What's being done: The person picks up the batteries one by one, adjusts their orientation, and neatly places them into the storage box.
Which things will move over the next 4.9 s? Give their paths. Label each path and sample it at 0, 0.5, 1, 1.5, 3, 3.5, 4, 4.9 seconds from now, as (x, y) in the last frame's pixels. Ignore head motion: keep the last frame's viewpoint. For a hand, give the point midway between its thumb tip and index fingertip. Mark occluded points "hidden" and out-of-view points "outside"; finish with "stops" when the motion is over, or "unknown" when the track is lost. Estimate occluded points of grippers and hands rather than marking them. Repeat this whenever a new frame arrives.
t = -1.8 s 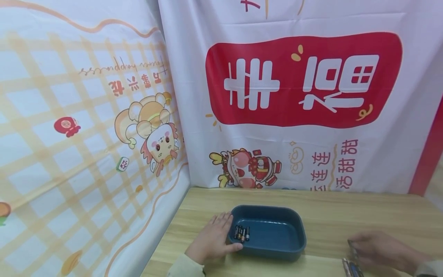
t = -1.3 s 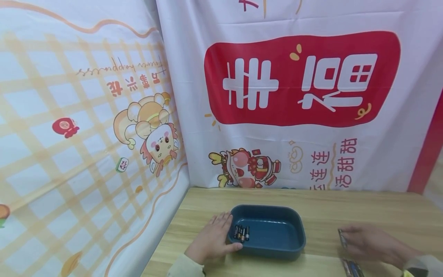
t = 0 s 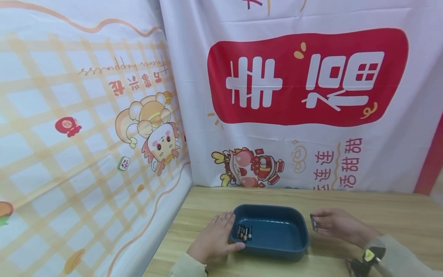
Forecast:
dark battery with silver tip: (314, 224) (304, 223) (293, 219) (282, 222) (266, 227) (263, 230) (258, 232) (253, 234)
right hand: (308, 217) (298, 216) (288, 213) (276, 214) (262, 220) (260, 224) (254, 226) (252, 228)

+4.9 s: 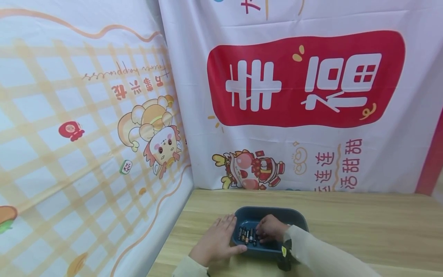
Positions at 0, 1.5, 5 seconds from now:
right hand: (254, 230) (286, 218) (361, 267)

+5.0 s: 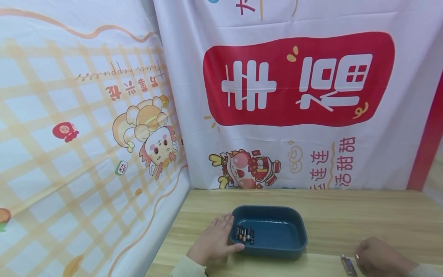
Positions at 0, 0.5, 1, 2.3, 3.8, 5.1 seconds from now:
black and copper battery: (359, 261) (352, 252) (346, 243) (308, 222) (271, 218) (257, 226)

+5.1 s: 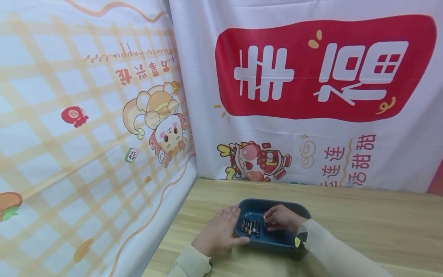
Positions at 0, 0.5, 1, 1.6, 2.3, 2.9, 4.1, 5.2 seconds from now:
right hand: (261, 218) (260, 220) (258, 220) (259, 220) (259, 221) (264, 219) (300, 214) (354, 239)

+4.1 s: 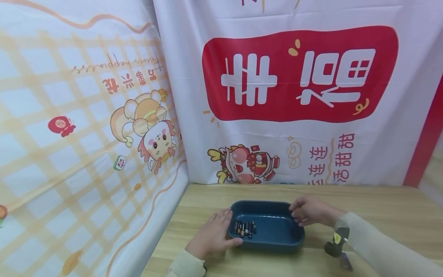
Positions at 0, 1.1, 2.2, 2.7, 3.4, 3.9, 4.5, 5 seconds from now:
blue battery: (347, 262) (347, 262) (347, 262) (347, 262) hidden hidden (336, 237) (321, 224)
right hand: (288, 212) (339, 232) (339, 249) (338, 251) (342, 252) (343, 251) (331, 232) (314, 219)

